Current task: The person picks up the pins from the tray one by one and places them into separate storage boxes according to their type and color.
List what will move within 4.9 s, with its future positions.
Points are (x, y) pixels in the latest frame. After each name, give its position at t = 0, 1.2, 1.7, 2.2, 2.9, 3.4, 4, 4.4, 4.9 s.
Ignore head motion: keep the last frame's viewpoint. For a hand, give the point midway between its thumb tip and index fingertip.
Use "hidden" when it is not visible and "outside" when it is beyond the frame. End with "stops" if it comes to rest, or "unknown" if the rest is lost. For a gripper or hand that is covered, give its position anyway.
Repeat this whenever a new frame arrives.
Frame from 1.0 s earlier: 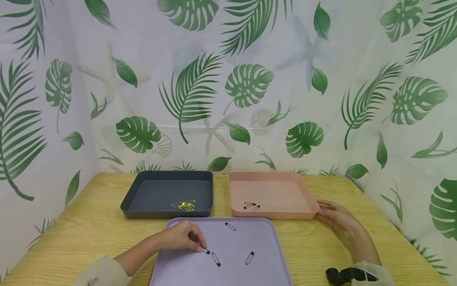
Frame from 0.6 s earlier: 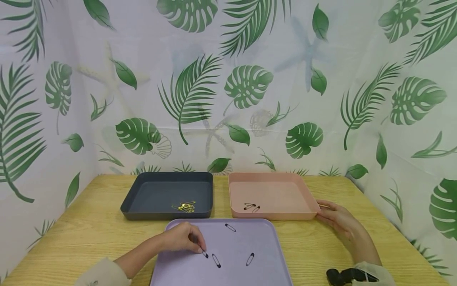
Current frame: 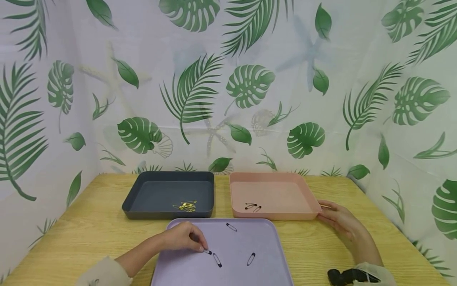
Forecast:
black safety pin: (207, 251) (221, 232) (231, 216) (243, 205) (253, 197) (254, 196) (254, 195) hidden hidden
left hand: (214, 241) (227, 222) (236, 209) (247, 199) (256, 193) (258, 192) (258, 191) (257, 191) (250, 191)

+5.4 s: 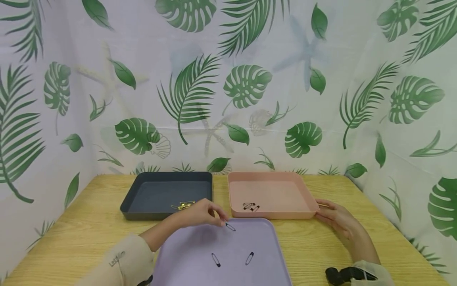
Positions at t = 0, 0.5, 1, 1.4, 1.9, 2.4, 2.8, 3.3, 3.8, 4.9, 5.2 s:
black safety pin: (216, 260) (216, 260) (217, 260) (218, 261) (218, 260) (218, 260) (218, 261) (221, 258) (231, 237) (242, 204) (244, 200)
left hand: (233, 216) (225, 245) (224, 247) (226, 251) (226, 250) (225, 248) (225, 249) (227, 246) (235, 229) (248, 200) (250, 195)

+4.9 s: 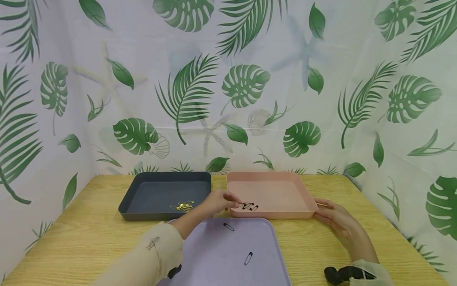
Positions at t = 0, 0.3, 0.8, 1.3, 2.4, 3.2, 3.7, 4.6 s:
black safety pin: (241, 204) (243, 200) (245, 193) (250, 190) hidden hidden hidden hidden
left hand: (246, 199) (248, 195) (250, 190) (254, 187) (256, 187) (251, 191) (237, 217) (207, 279)

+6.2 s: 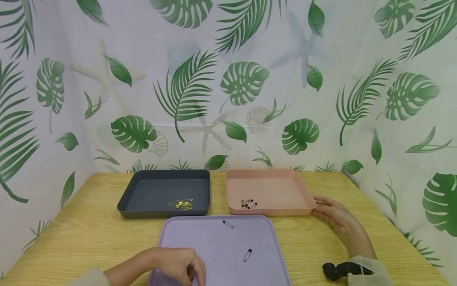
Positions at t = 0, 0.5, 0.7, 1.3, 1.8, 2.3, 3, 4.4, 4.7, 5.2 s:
black safety pin: hidden hidden hidden (196, 283) (197, 284) (201, 282) (212, 255) (232, 214) (237, 209) (243, 196)
left hand: (205, 276) (205, 279) (205, 276) (205, 270) (206, 271) (209, 267) (219, 243) (236, 208) (241, 202) (247, 191)

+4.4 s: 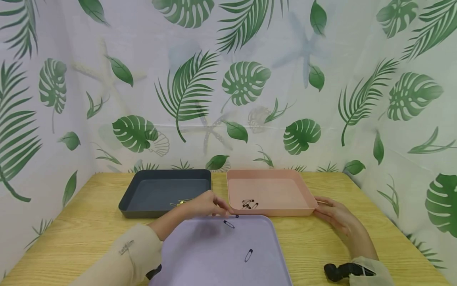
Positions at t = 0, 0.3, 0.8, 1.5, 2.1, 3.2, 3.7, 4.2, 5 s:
black safety pin: (233, 214) (238, 209) (244, 196) (252, 192) hidden hidden hidden hidden hidden
left hand: (237, 208) (243, 202) (248, 191) (255, 187) (254, 187) (241, 213) (237, 248) (226, 278) (226, 280)

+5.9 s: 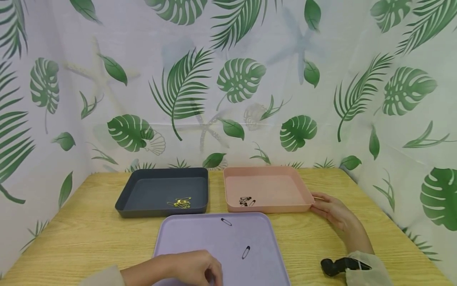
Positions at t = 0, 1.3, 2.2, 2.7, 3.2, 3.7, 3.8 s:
black safety pin: hidden (221, 271) (228, 242) (233, 232) (239, 218) (241, 208) (241, 205)
left hand: (224, 279) (225, 257) (232, 232) (236, 223) (242, 211) (244, 202) (245, 199)

